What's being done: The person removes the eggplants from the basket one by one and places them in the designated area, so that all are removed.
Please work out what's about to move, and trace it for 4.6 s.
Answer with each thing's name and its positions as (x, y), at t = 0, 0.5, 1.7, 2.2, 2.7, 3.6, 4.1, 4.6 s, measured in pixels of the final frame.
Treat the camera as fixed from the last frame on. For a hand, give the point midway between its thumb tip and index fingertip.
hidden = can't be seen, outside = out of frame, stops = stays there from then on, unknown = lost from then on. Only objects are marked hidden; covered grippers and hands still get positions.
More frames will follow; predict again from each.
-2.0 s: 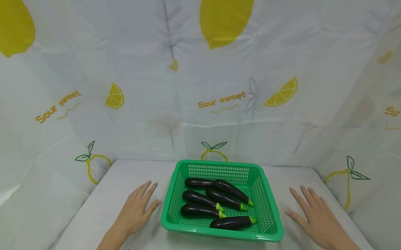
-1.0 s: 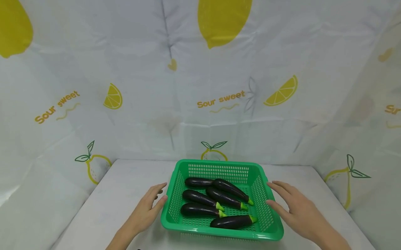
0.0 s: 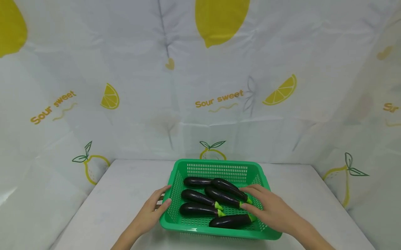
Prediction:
dark purple eggplant: (231, 222) (231, 222) (231, 222) (225, 219) (224, 219) (229, 210) (235, 204) (241, 199)
right hand: (245, 199) (237, 204) (227, 221) (227, 224) (226, 222) (230, 211) (237, 204) (244, 199)

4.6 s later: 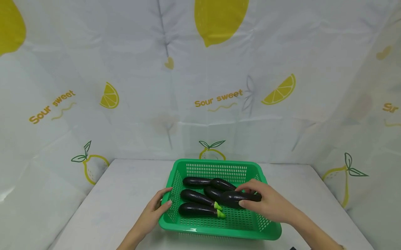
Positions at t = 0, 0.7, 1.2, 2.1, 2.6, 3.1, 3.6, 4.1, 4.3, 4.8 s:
dark purple eggplant: (239, 199) (251, 193) (262, 188) (275, 184) (281, 184) (285, 184) (286, 186) (286, 189) (286, 190) (286, 194)
right hand: (243, 199) (255, 193) (264, 188) (278, 185) (284, 184) (288, 185) (289, 186) (289, 189) (288, 190) (288, 194)

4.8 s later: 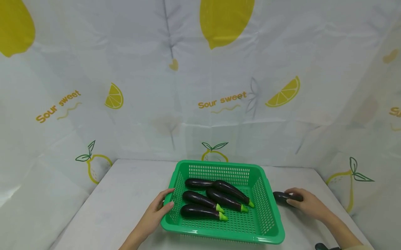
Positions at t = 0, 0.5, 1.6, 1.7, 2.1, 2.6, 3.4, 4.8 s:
right hand: (291, 197) (290, 198) (287, 189) (285, 188) (279, 183) (269, 180) (245, 172) (225, 181)

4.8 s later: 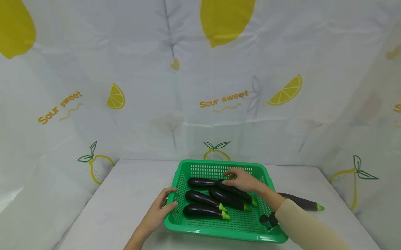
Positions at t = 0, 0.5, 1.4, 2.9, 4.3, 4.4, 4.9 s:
dark purple eggplant: (236, 191) (234, 192) (230, 181) (248, 170) (285, 187) (288, 189) (296, 194)
right hand: (228, 181) (228, 184) (226, 178) (246, 169) (284, 186) (287, 188) (296, 194)

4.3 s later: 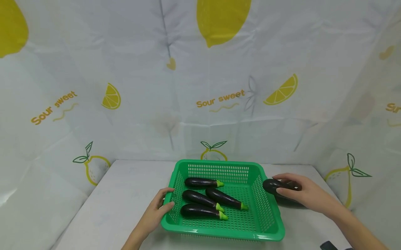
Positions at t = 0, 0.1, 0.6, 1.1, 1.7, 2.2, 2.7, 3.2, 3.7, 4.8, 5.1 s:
dark purple eggplant: (281, 186) (284, 188) (294, 194) (294, 202) (295, 208) (295, 212) (295, 214) (296, 216) (301, 221) stops
right hand: (280, 185) (283, 186) (292, 192) (292, 199) (291, 206) (291, 210) (291, 210) (292, 212) (294, 208) (277, 183) (265, 179)

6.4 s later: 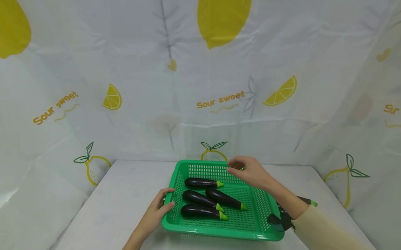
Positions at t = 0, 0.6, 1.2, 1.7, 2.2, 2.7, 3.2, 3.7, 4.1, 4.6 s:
dark purple eggplant: (225, 199) (225, 199) (225, 199) (225, 199) (225, 199) (225, 199) (222, 196) (223, 192) (224, 189) (227, 187)
right hand: (231, 170) (224, 172) (219, 179) (216, 186) (217, 190) (217, 193) (217, 193) (218, 190) (220, 187) (224, 185)

